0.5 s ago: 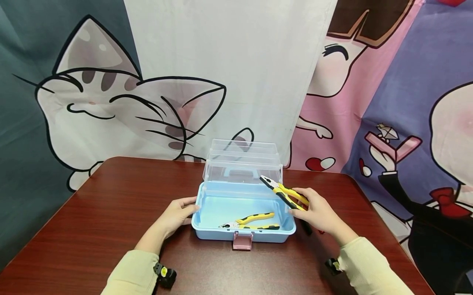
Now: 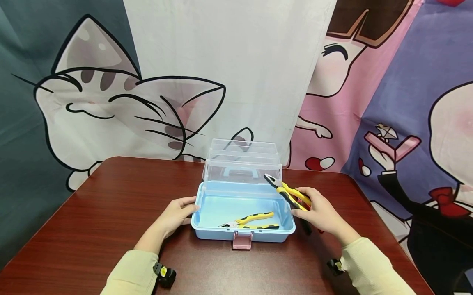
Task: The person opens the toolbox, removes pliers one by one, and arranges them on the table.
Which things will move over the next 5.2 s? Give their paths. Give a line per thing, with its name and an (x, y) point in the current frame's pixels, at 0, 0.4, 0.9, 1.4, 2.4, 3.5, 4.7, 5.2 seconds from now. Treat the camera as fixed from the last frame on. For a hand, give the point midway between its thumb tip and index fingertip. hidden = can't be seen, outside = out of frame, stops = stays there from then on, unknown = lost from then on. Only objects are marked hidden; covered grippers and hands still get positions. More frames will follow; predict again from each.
yellow and black pliers: (287, 192) (290, 192) (294, 192) (297, 194) (305, 193) (319, 194) (323, 199) (323, 202)
right hand: (294, 202) (297, 202) (302, 202) (305, 203) (311, 204) (325, 205) (329, 209) (329, 212)

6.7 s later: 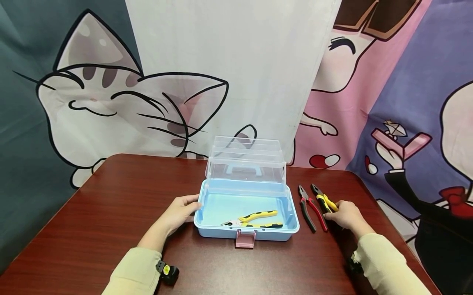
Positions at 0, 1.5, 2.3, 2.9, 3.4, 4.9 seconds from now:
right hand: (331, 216) (327, 213) (325, 214) (321, 207) (313, 203) (282, 205)

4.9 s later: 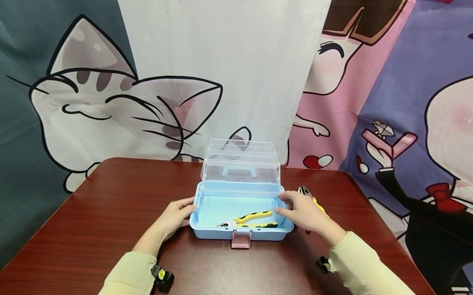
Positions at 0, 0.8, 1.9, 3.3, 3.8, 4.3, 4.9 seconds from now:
yellow and black pliers: (246, 220) (246, 220) (246, 220) (245, 220) (245, 218) (243, 214) (245, 209)
right hand: (277, 205) (262, 212) (257, 219) (253, 222) (253, 220) (252, 216) (254, 215)

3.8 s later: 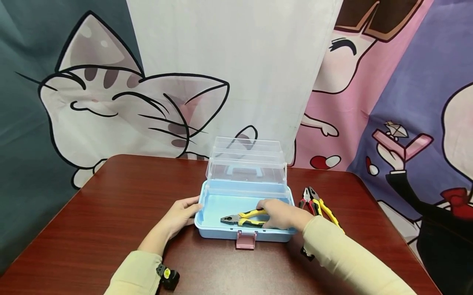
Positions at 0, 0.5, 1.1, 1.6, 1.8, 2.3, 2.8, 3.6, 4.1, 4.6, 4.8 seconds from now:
yellow and black pliers: (250, 218) (248, 214) (251, 209) (254, 203) (256, 202) (263, 196) (273, 192) (289, 194) (296, 194) (299, 194) (301, 194)
right hand: (258, 221) (258, 217) (260, 215) (263, 211) (264, 210) (270, 205) (280, 202) (294, 205) (301, 206) (305, 207) (306, 207)

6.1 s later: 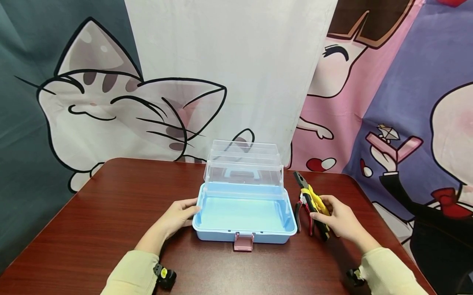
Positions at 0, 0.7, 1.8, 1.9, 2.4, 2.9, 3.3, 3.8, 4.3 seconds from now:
yellow and black pliers: (310, 195) (318, 195) (326, 197) (326, 197) (329, 198) (330, 201) (332, 202) (332, 205) hidden
right hand: (315, 207) (322, 208) (331, 211) (332, 211) (335, 213) (337, 214) (339, 215) (340, 217) unknown

